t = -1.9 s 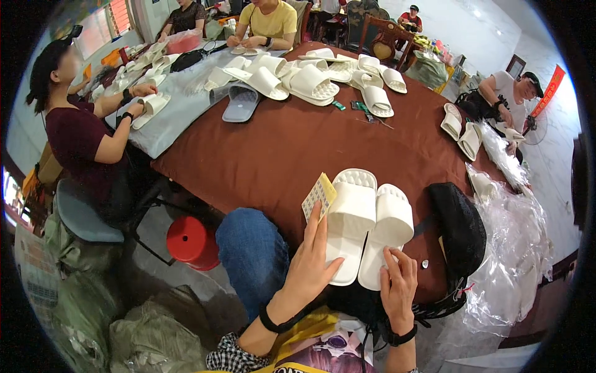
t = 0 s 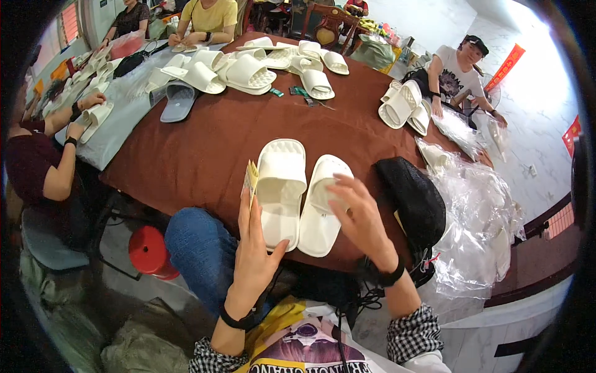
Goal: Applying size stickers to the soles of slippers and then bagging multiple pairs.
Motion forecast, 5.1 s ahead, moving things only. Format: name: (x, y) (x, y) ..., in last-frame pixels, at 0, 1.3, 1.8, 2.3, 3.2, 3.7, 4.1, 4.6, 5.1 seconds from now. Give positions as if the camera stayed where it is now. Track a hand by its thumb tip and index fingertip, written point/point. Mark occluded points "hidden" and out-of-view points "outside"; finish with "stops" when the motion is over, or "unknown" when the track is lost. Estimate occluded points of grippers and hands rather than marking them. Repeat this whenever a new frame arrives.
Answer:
yellow size sticker sheet: (250, 181) (303, 200) (243, 152) (238, 152) (199, 181) (206, 182) (244, 174) (259, 185) (260, 174)
white slipper: (280, 194) (292, 191) (292, 188) (282, 185) (215, 110) (194, 87) stops
white slipper: (324, 205) (365, 178) (350, 206) (312, 197) (218, 125) (194, 98) stops
white slipper: (398, 108) (398, 108) (398, 108) (398, 108) (398, 108) (398, 108) (397, 109) (393, 117) (333, 144)
white slipper: (409, 96) (409, 96) (409, 96) (409, 96) (409, 96) (409, 96) (408, 93) (407, 99) (358, 122)
left hand: (281, 241)/(254, 193) (329, 262)/(312, 215) (284, 196)/(252, 159) (280, 188)/(244, 154) (251, 215)/(202, 193) (253, 219)/(206, 193) (284, 219)/(250, 183) (291, 220)/(269, 196) (295, 218)/(263, 181)
right hand: (327, 209)/(328, 185) (390, 174)/(401, 156) (382, 209)/(385, 192) (329, 196)/(332, 181) (223, 131)/(226, 127) (223, 104)/(235, 92) (387, 107)/(404, 106) (378, 119)/(401, 104) (335, 152)/(345, 124)

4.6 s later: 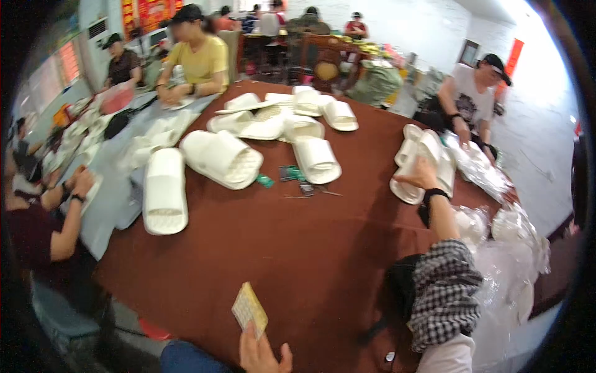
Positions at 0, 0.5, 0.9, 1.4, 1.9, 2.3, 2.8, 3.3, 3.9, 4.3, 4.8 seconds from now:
yellow size sticker sheet: (250, 311) (248, 305) (196, 328) (238, 321) (266, 311) (214, 309) (239, 312) (228, 321) (282, 334) (270, 339) (322, 348)
white slipper: (412, 177) (340, 245) (247, 354) (258, 350) (280, 360) (282, 356) (293, 352) (283, 348) (283, 353) (286, 356) (279, 348)
white slipper: (427, 152) (370, 219) (307, 357) (324, 345) (346, 367) (348, 356) (345, 352) (340, 336) stops
left hand: (287, 344)/(260, 327) (291, 343)/(250, 318) (269, 359)/(209, 341) (303, 353)/(259, 337) (261, 353)/(273, 330) (255, 347)/(228, 319) (261, 347)/(249, 323) (278, 358)/(236, 328) outside/(292, 361) outside/(278, 363) outside/(326, 371)
right hand: (394, 180)/(420, 155) (341, 251)/(354, 209) (277, 366)/(269, 339) (307, 347)/(344, 321) (368, 347)/(358, 333) (355, 341)/(378, 314) (364, 347)/(375, 322) (357, 334)/(372, 312) (379, 346)/(383, 335) (365, 363)/(362, 356) (357, 359)/(361, 357)

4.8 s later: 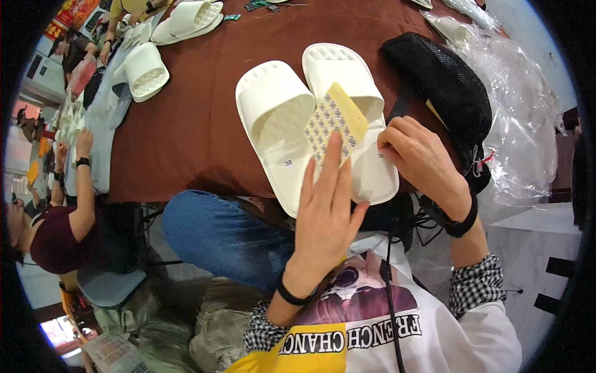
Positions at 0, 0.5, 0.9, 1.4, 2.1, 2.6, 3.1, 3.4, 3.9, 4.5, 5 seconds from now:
yellow size sticker sheet: (335, 126) (337, 130) (339, 130) (277, 130) (183, 157) (259, 142) (315, 143) (330, 149) (349, 163) (338, 146) (334, 149)
small round size sticker: (381, 155) (376, 156) (431, 148) (416, 142) hidden hidden hidden hidden hidden hidden hidden
left hand: (360, 203)/(350, 150) (363, 200)/(349, 154) (365, 200)/(351, 154) (317, 197)/(279, 151) (252, 211)/(187, 178) (268, 190)/(240, 154) (319, 190)/(296, 147) (331, 194)/(309, 146) (343, 193)/(329, 154) (320, 190)/(326, 167) (321, 188)/(328, 171)
right hand: (387, 150)/(390, 146) (385, 153)/(389, 148) (433, 149)/(436, 147) (418, 139)/(424, 136) (424, 135)/(429, 132) (432, 133)/(430, 127) (381, 176)/(380, 151) (367, 175)/(362, 146) (351, 191)/(372, 158) (337, 199)/(340, 191) (341, 196)/(343, 188)

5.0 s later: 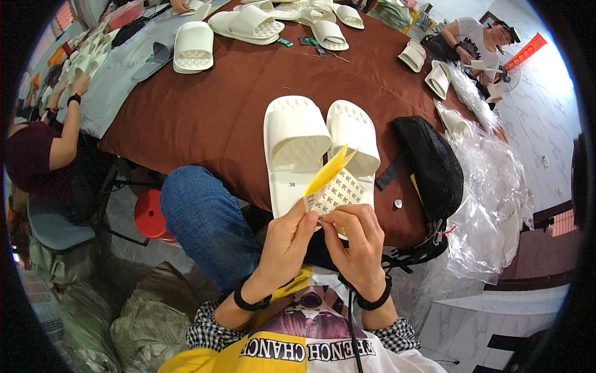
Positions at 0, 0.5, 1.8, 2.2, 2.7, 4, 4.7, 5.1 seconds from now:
yellow size sticker sheet: (333, 185) (344, 185) (347, 186) (335, 177) (293, 157) (253, 143) stops
small round size sticker: hidden hidden hidden hidden (327, 215) (356, 185) stops
left hand: (314, 211)/(321, 201) (316, 213)/(323, 181) (329, 233)/(333, 212) (329, 228)/(327, 203) (317, 218)/(285, 164) (280, 199)/(245, 152) stops
right hand: (325, 224)/(330, 217) (332, 220)/(337, 216) (342, 213)/(334, 218) (338, 216)/(329, 217) (327, 219)/(334, 212) (362, 187)/(365, 186) stops

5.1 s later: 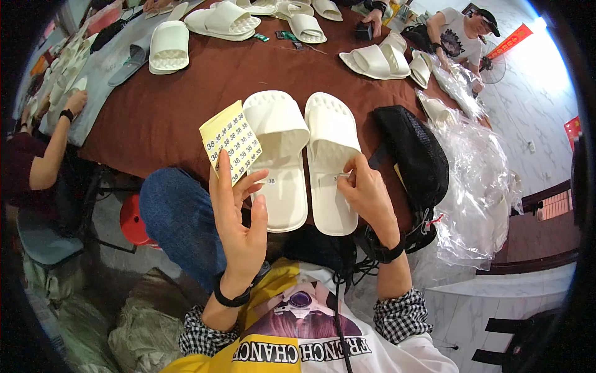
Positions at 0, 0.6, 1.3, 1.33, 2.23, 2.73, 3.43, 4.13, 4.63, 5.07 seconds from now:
yellow size sticker sheet: (230, 143) (232, 142) (235, 145) (234, 145) (195, 141) (202, 141) (208, 142) (236, 131) stops
small round size sticker: (271, 181) (271, 181) (271, 181) (271, 181) (271, 181) (271, 181) (271, 181) (274, 187) (275, 191) (392, 196)
left hand: (259, 198)/(221, 151) (260, 198)/(222, 152) (260, 199)/(225, 155) (260, 198)/(224, 155) (231, 191)/(188, 152) (238, 191)/(195, 152) (243, 193)/(199, 151) (269, 201)/(236, 145) (271, 202)/(235, 145) (265, 201)/(234, 145)
right hand: (341, 178)/(348, 174) (345, 182)/(344, 172) (338, 203)/(338, 180) (338, 203)/(338, 181) (335, 206)/(339, 181) (332, 204)/(339, 177) (330, 205)/(331, 184) (278, 180)/(282, 177) (287, 188)/(291, 184) (398, 193)/(400, 193)

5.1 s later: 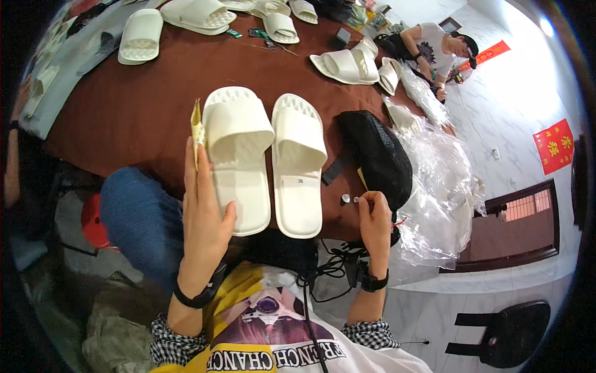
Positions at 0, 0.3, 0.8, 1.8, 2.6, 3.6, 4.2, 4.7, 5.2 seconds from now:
yellow size sticker sheet: (197, 128) (195, 130) (192, 131) (199, 130) (235, 146) (211, 87) (201, 94) (173, 108) (172, 126)
white slipper: (237, 160) (238, 160) (239, 157) (236, 157) (248, 140) (257, 141) (247, 134) (209, 93) (172, 36)
white slipper: (299, 165) (299, 165) (299, 165) (298, 163) (317, 173) (299, 186) (277, 163) (228, 117) (180, 57)
small round size sticker: (356, 200) (348, 198) (343, 198) hidden hidden hidden hidden hidden hidden
left hand: (227, 204)/(198, 144) (227, 203)/(197, 143) (223, 204)/(196, 144) (233, 207)/(201, 147) (247, 212)/(244, 162) (247, 142)/(213, 94) (240, 138)/(211, 100) (217, 155)/(174, 119) (214, 172)/(171, 137)
right hand: (361, 196)/(364, 196) (354, 197)/(356, 198) (341, 197)/(350, 193) (300, 156)/(308, 119) (348, 151)/(362, 127) (337, 214)/(345, 176) (294, 185)/(307, 144) (245, 130)/(261, 97) (178, 59)/(203, 39)

